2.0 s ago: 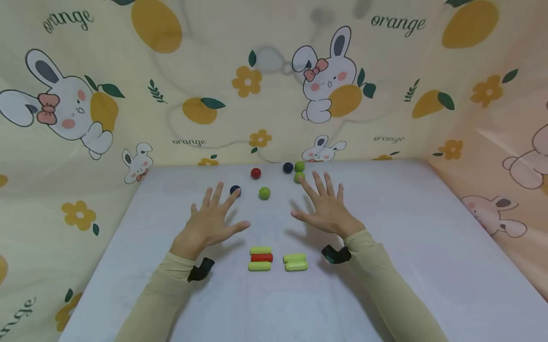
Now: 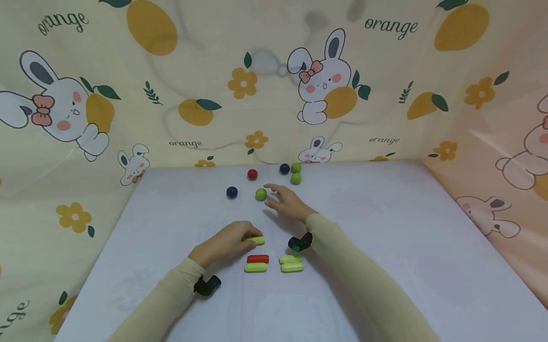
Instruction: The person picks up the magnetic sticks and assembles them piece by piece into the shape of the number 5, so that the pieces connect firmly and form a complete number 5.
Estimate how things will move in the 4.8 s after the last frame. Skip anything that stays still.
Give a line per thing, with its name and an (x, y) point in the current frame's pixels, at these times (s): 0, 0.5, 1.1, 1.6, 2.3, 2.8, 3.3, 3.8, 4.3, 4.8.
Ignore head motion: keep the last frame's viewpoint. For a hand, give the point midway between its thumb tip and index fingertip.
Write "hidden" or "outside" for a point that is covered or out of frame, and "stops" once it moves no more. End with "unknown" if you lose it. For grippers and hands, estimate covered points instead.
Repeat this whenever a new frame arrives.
light green magnetic stick: (254, 240) (253, 233) (253, 224) (257, 218) (261, 215) stops
green magnetic ball: (261, 195) (261, 195) (270, 199) (276, 205) (281, 211) (279, 214) stops
left hand: (264, 241) (263, 233) (264, 225) (268, 218) (271, 215) (273, 216) (272, 216) (271, 216) (265, 210) (254, 199)
right hand: (270, 194) (266, 195) (274, 199) (281, 204) (285, 210) (283, 214) stops

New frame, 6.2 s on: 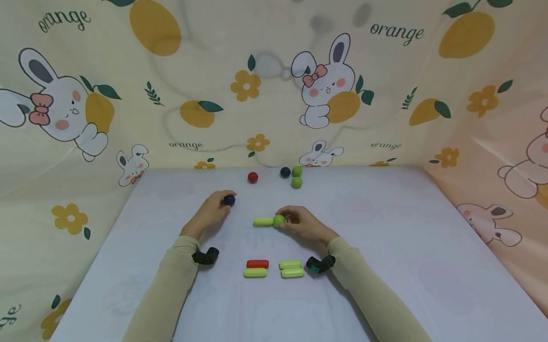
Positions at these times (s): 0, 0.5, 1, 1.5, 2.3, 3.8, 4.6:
dark blue magnetic ball: (230, 200) (226, 202) (232, 207) (234, 212) (238, 218) (246, 221) (249, 220)
left hand: (237, 200) (236, 203) (241, 206) (243, 212) (247, 218) (256, 222) (258, 221)

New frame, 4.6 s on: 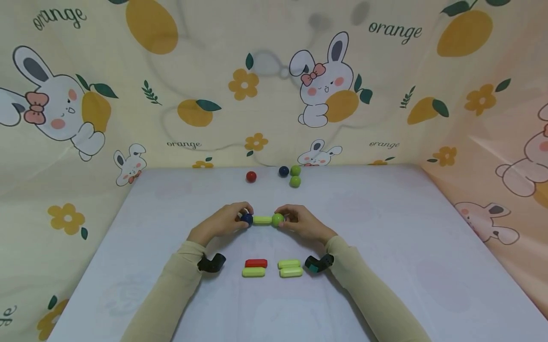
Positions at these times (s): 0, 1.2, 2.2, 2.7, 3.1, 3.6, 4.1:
left hand: (256, 220) (256, 213) (253, 222) (257, 242) (264, 255) (266, 263) (264, 262)

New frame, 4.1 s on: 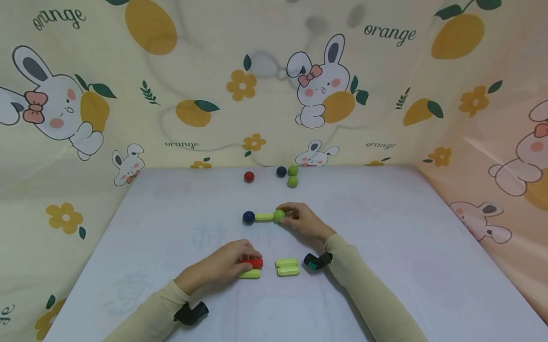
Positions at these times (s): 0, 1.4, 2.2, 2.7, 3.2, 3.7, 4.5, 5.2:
red magnetic stick: (253, 263) (249, 241) (247, 233) (248, 229) stops
left hand: (262, 261) (255, 238) (252, 230) (253, 226) stops
right hand: (283, 215) (283, 215) (283, 215) (283, 215) (284, 213) (284, 212) (299, 190) (300, 179)

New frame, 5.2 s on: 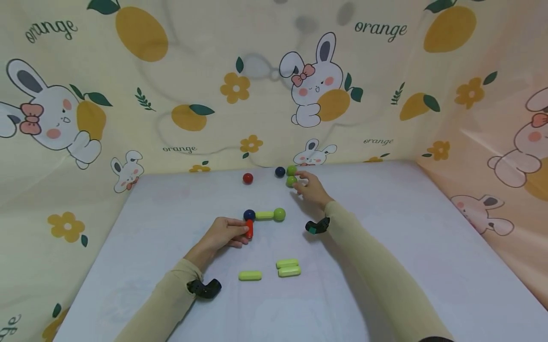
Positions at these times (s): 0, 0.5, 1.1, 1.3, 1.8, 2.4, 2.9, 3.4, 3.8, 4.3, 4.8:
green magnetic ball: (291, 181) (291, 182) (294, 184) (296, 183) (293, 186) (274, 207) (260, 234) (252, 245) (250, 245) (249, 243) (250, 235)
right hand: (299, 179) (295, 180) (299, 182) (300, 182) (297, 185) (279, 207) (265, 234) (256, 245) (254, 242) (253, 240) (254, 234)

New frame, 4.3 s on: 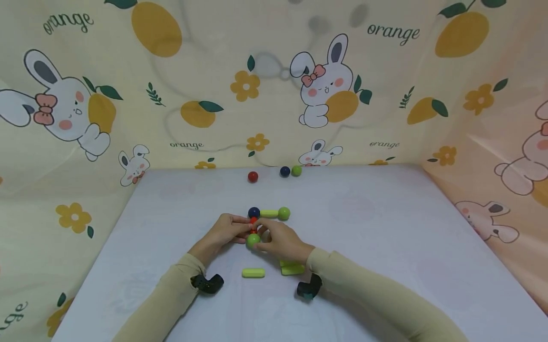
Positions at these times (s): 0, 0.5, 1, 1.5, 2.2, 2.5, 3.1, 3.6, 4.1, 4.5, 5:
light green magnetic stick: (290, 263) (290, 263) (290, 263) (290, 263) (290, 263) (290, 263) (290, 263) (290, 262) (289, 258) (287, 252) (282, 244)
right hand: (257, 238) (259, 232) (259, 230) (270, 229) (280, 242) (287, 247) (296, 257) (297, 261) (295, 256) (294, 251) (288, 241)

